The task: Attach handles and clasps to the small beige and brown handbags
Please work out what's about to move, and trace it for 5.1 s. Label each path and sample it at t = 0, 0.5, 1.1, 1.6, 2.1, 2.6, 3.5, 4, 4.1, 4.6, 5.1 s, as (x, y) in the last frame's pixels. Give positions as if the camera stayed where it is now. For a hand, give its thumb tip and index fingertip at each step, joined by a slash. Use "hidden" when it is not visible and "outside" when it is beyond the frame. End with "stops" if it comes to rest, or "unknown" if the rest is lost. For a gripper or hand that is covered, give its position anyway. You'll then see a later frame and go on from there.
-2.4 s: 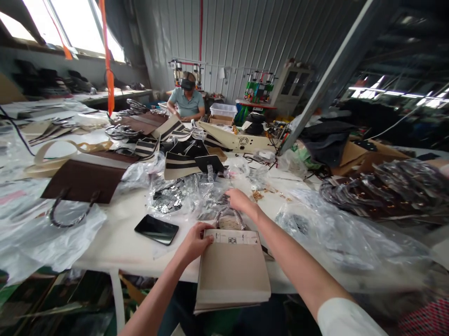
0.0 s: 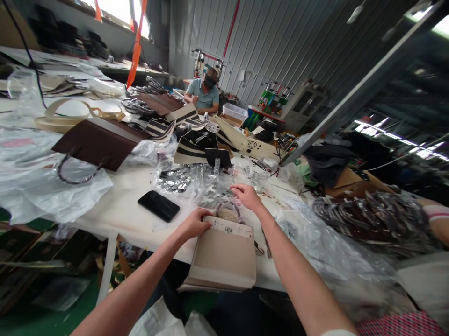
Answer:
beige handbag panel with handle: (224, 253) (224, 251) (224, 253) (224, 253) (224, 252) (224, 252) (216, 255) stops
small silver clasp plate: (232, 189) (236, 218) (239, 214) (232, 193) (234, 205) (237, 220) (207, 219) stops
right hand: (233, 190)/(229, 189) (235, 231)/(231, 217) (242, 216)/(237, 213) (235, 194)/(229, 192) (232, 229)/(227, 234) (238, 224)/(237, 226) (211, 227)/(207, 223) (212, 226)/(207, 224) (216, 222)/(209, 221) stops

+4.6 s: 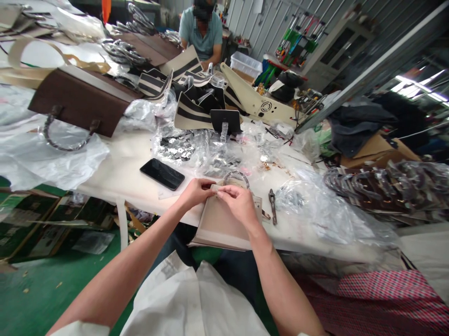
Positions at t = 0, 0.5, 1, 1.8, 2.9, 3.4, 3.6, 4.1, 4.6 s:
beige handbag panel with handle: (223, 222) (222, 223) (223, 223) (231, 217) (230, 222) (235, 223) (234, 223) (232, 224) (232, 220)
right hand: (218, 193)/(217, 191) (218, 191)/(216, 190) (219, 191)/(216, 190) (240, 189)/(233, 188) unknown

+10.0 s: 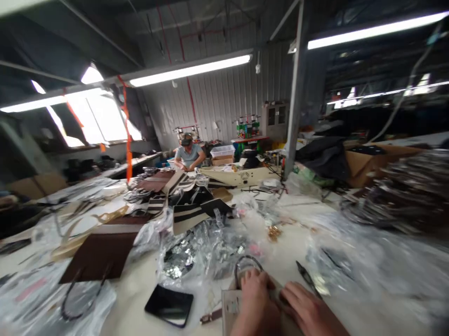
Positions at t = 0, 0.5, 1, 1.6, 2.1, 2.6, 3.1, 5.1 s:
beige handbag panel with handle: (267, 315) (273, 321) (279, 326) outside outside outside outside hidden
small silver clasp plate: hidden hidden hidden (280, 302) (273, 297) (272, 298) (272, 297) hidden

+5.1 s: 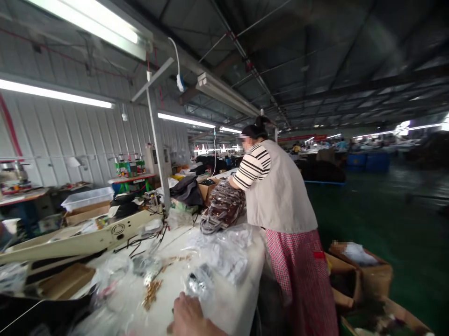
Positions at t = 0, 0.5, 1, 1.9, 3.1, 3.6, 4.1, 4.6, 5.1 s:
dark metal pliers: hidden (193, 301) (190, 308) outside outside outside outside outside outside
left hand: (203, 330)/(202, 313) outside outside outside outside outside outside outside outside
right hand: (167, 330)/(169, 314) (189, 317)/(190, 306) (178, 314)/(191, 331) outside outside (124, 323)/outside outside outside (107, 332)/outside

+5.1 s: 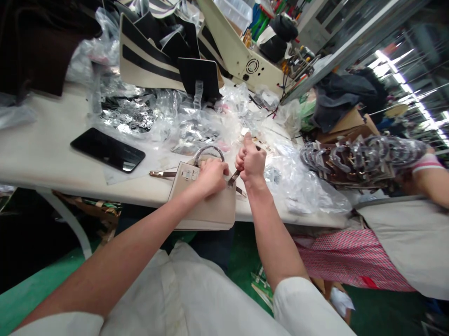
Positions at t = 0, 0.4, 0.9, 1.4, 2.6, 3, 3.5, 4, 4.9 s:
beige handbag panel with handle: (207, 201) (206, 200) (206, 199) (202, 203) (191, 206) (189, 212) (189, 205) stops
dark metal pliers: (238, 172) (241, 179) (239, 178) (242, 180) (206, 177) (193, 176) (190, 164) (185, 175) (189, 159)
left hand: (222, 182)/(226, 178) (220, 182)/(226, 177) (219, 180)/(227, 177) (177, 171)/(177, 163) (180, 173)/(169, 177) (179, 175)/(173, 178) (180, 174)/(170, 177) (183, 175)/(164, 178) (181, 173)/(169, 180)
right hand: (247, 128)/(248, 155) (262, 156)/(252, 181) (247, 155)/(241, 180) (264, 148)/(249, 177) unknown

